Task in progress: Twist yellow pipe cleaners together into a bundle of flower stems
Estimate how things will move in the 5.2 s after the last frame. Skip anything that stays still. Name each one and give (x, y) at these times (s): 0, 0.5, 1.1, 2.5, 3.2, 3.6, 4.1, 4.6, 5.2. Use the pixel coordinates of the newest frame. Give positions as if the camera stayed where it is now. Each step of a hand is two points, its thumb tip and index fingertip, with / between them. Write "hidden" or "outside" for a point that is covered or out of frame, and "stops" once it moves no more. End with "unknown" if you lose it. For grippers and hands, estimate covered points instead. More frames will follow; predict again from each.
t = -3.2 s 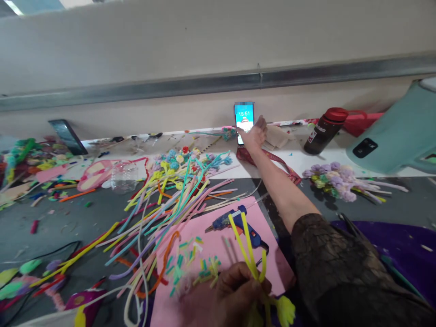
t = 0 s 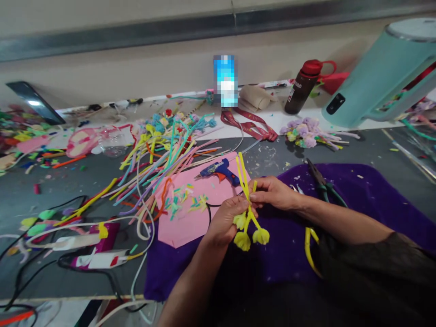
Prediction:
bunch of yellow pipe cleaner flowers: (249, 205) (247, 202) (250, 208) (251, 208) (247, 201) (245, 200) (242, 195) (246, 210) (242, 205)
left hand: (251, 202)/(253, 207) (250, 203)/(249, 207) (250, 204)/(253, 214) (254, 208)/(254, 210) (251, 206)/(246, 203) (247, 206)/(244, 206) (246, 205)/(246, 206) (251, 209)/(247, 213) (247, 203)/(243, 209)

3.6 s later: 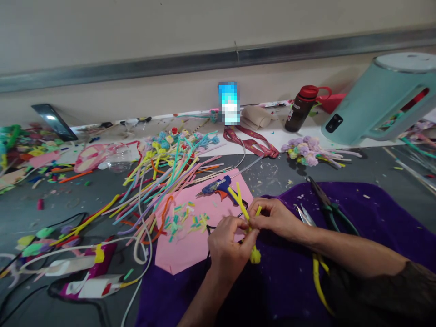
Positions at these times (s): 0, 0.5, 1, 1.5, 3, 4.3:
bunch of yellow pipe cleaner flowers: (249, 223) (246, 218) (250, 235) (246, 230) (236, 218) (229, 218)
left hand: (251, 229)/(248, 229) (250, 228)/(250, 229) (255, 234)/(251, 238) (251, 227)/(246, 233) (237, 219)/(236, 229) (227, 213)/(230, 221)
right hand: (249, 224)/(253, 225) (249, 224)/(252, 227) (252, 230)/(255, 231) (252, 227)/(250, 229) (243, 109)/(243, 103) (230, 213)/(231, 212)

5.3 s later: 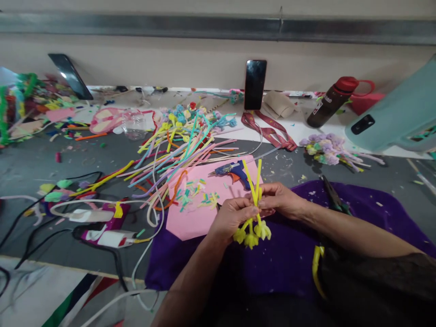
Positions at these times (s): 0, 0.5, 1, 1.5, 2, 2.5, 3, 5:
left hand: (261, 209)/(257, 213) (256, 206)/(252, 206) (263, 213)/(262, 219) (257, 202)/(257, 203) (260, 208)/(257, 206) (261, 211)/(260, 213) (255, 204)/(253, 206) (246, 201)/(245, 210)
right hand: (258, 206)/(254, 202) (256, 202)/(259, 203) (263, 211)/(259, 207) (259, 199)/(261, 199) (259, 200)/(262, 202) (259, 203)/(261, 204) (256, 212)/(258, 212) unknown

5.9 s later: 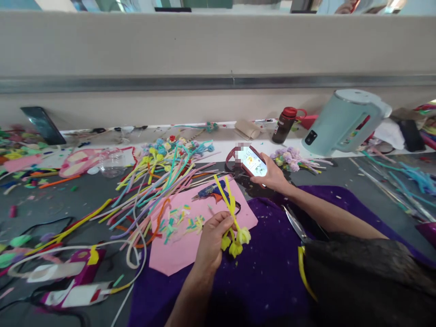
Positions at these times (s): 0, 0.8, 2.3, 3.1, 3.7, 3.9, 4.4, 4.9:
smartphone with red case and lanyard: (253, 162) (270, 154) (260, 170) stops
right hand: (253, 179)/(261, 153) (267, 172)/(279, 146) (273, 171)/(265, 167) (266, 171)/(259, 168) (270, 169)/(261, 167) (269, 171)/(260, 168) (277, 171)/(273, 177) (276, 174)/(268, 178)

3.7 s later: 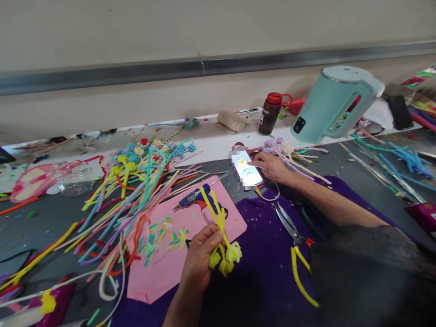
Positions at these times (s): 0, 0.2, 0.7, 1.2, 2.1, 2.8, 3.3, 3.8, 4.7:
right hand: (258, 166)/(248, 165) (256, 168)/(247, 166) (265, 168)/(261, 175) (264, 172)/(255, 177) (263, 173)/(252, 176) (267, 165)/(258, 164) (260, 172)/(247, 172) (255, 175)/(242, 175) (265, 172)/(253, 171)

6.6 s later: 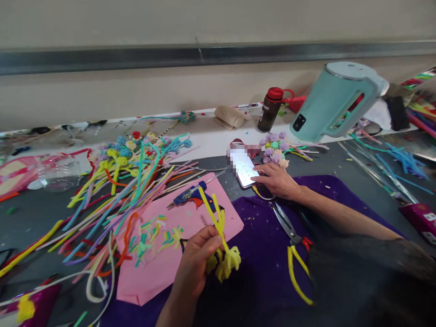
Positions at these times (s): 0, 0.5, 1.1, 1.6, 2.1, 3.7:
smartphone with red case and lanyard: (245, 167) (245, 167) (246, 167) (244, 168) (243, 166) (232, 118)
right hand: (263, 180)/(252, 179) (267, 171)/(258, 165) (254, 161)/(251, 162) (250, 164)/(250, 163) (251, 162)/(251, 161) (238, 120)/(238, 122)

